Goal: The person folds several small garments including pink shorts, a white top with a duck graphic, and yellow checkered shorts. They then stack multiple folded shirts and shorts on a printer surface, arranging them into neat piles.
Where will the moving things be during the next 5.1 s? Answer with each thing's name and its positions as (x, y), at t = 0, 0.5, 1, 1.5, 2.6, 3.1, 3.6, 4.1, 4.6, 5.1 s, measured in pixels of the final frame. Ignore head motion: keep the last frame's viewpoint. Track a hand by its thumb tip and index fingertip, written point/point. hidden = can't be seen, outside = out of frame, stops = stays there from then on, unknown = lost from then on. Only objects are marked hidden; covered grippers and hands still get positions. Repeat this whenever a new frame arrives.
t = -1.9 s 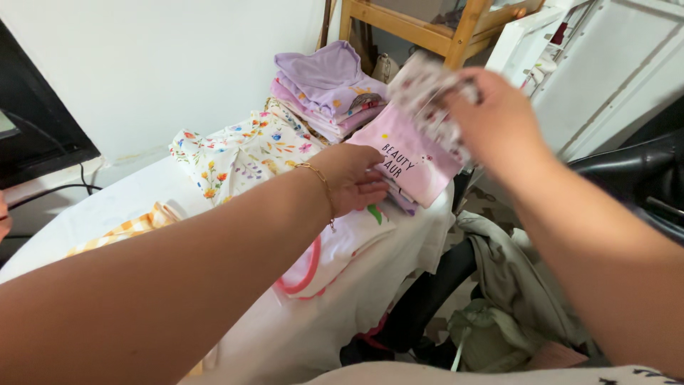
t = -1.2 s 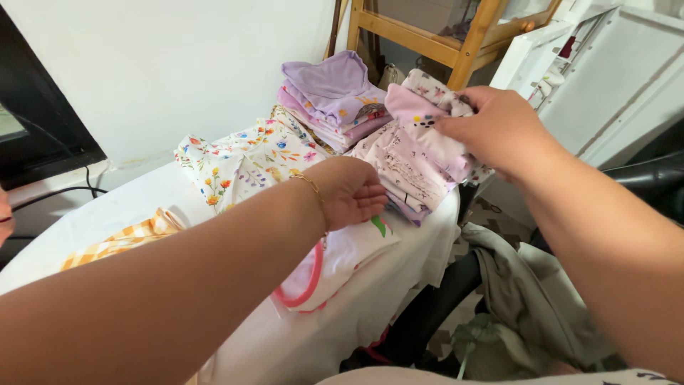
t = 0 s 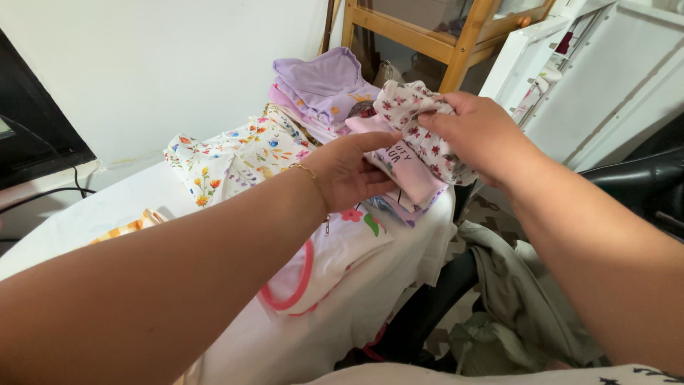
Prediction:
white top with small red flowers: (419, 123) (435, 111) (370, 81) (327, 83) (267, 134) stops
pink Beauty-saur shirt: (398, 158) (392, 149) (298, 145) (246, 212) outside hidden hidden outside hidden hidden
pale pink sprig-print shorts: (393, 180) (375, 183) (349, 189) hidden (54, 211) hidden hidden outside hidden hidden
left hand: (392, 139)/(392, 143) (395, 141)/(401, 133) (289, 134)/(301, 129) (234, 202)/(248, 192) outside/(15, 141) outside outside outside outside outside
right hand: (420, 115)/(416, 110) (445, 88)/(436, 85) (373, 38)/(344, 39) (332, 39)/(312, 34) (145, 173)/(155, 280) outside outside outside outside outside

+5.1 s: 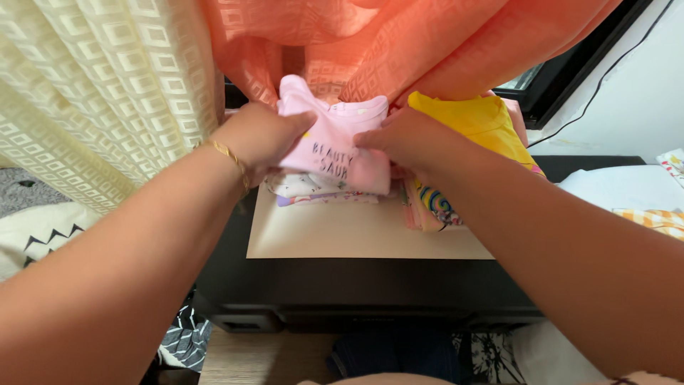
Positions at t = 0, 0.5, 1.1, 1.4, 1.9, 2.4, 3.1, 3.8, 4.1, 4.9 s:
pink Beauty-saur shirt: (333, 139) (348, 120) (329, 147) (313, 139) stops
left hand: (312, 117)/(302, 131) (319, 95)/(335, 105) (287, 140)/(270, 117) (341, 153)/(336, 122) (488, 94)/(474, 72) outside outside outside outside outside
right hand: (353, 137)/(354, 140) (373, 103)/(360, 105) (373, 139)/(383, 117) (356, 164)/(353, 142) (514, 109)/(522, 66) outside outside outside outside outside

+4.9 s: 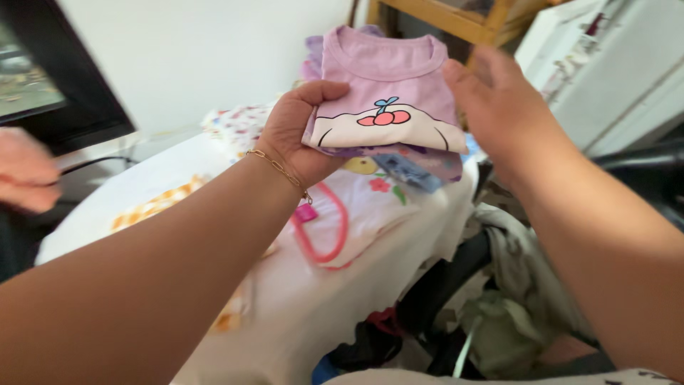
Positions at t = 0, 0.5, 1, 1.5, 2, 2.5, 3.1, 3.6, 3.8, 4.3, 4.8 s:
lilac shirt with cherry cartoon print: (387, 96) (186, 143) outside outside outside outside outside outside outside outside outside
left hand: (343, 84)/(372, 87) (102, 105)/(170, 114) outside outside outside outside outside unknown
right hand: (451, 62)/(470, 51) (231, 86)/(208, 99) outside outside outside (4, 98)/outside outside outside outside outside outside

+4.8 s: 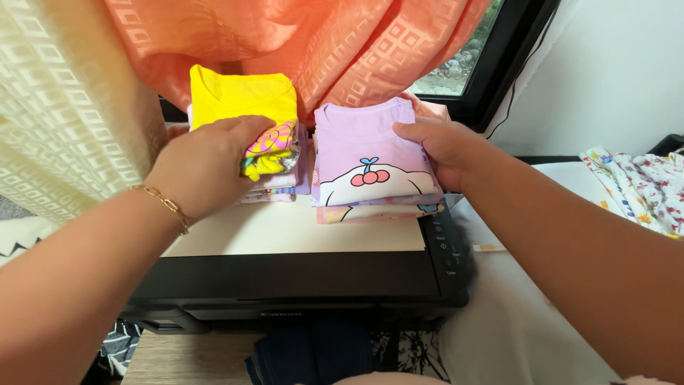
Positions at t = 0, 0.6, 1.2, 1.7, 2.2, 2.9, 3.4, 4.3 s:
lilac shirt with cherry cartoon print: (371, 153) (375, 135) (373, 137) (368, 135) (391, 79) (373, 135) (379, 149) (378, 155)
yellow lollipop shirt with grey floral shorts: (244, 118) (228, 124) stops
cream bunny-print shirt: (374, 212) (374, 212) (374, 212) (400, 173) (388, 114) (399, 169) (403, 202) (373, 213)
left hand: (268, 173)/(271, 124) (389, 189)/(373, 133) (389, 178)/(377, 169) (380, 190)/(370, 170) (369, 109)/(356, 107) (365, 175)/(365, 163) (361, 198)/(402, 171) (346, 117)/(340, 97)
right hand: (396, 129)/(395, 98) (399, 134)/(384, 116) (413, 212)/(411, 186) (414, 158)/(411, 150) (398, 220)/(377, 178) (390, 229)/(383, 195) (407, 111)/(385, 107) (394, 126)/(396, 140)

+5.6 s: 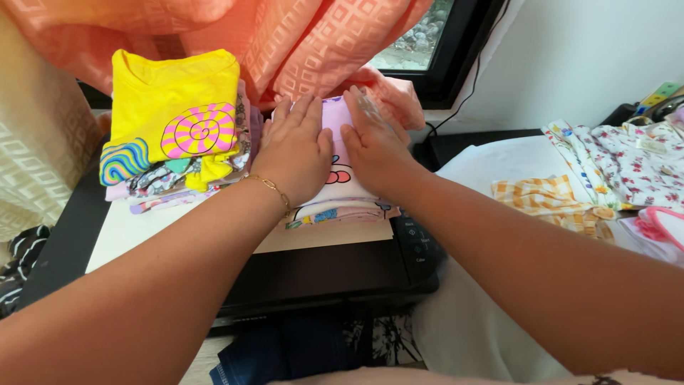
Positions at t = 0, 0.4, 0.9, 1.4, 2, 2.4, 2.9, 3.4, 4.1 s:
white top with small red flowers: (641, 163) (641, 163) (641, 163) (641, 163) (641, 163) (641, 163) (641, 163) (641, 163) (634, 189)
blue denim shorts: hidden hidden outside outside outside outside outside (669, 280) (671, 284)
left hand: (328, 136)/(315, 99) (327, 122)/(308, 103) (514, 146)/(481, 125) (657, 226)/(602, 190) (641, 235)/(594, 205) (658, 221)/(606, 188) outside (621, 265)/(623, 256) (644, 257)/(631, 254)
right hand: (344, 129)/(350, 92) (398, 107)/(403, 78) outside outside outside outside outside outside/(683, 261) (669, 200)/(634, 205)

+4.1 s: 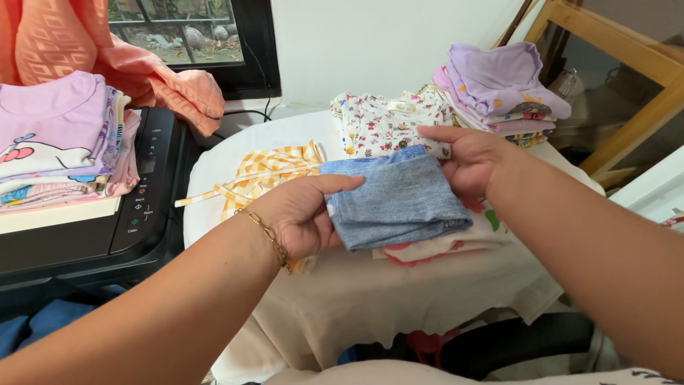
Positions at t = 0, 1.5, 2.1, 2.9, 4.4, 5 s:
white top with small red flowers: (390, 126) (391, 204) (412, 194) (209, 179) (100, 268) (104, 271)
lilac shirt with cherry cartoon print: (51, 126) (51, 126) (51, 126) (51, 126) (86, 98) (82, 105)
cream bunny-print shirt: (56, 182) (56, 182) (56, 182) hidden (132, 146) (102, 152)
left hand: (358, 178)/(368, 181) (360, 181)/(381, 176) (388, 191)/(400, 179) (86, 141)/(122, 128) (127, 179)/(127, 113) outside
right hand: (422, 130)/(409, 141) (428, 173)/(401, 175) (436, 181)/(451, 136) (231, 154)/(224, 153) (99, 262)/(124, 242) (105, 262)/(133, 243)

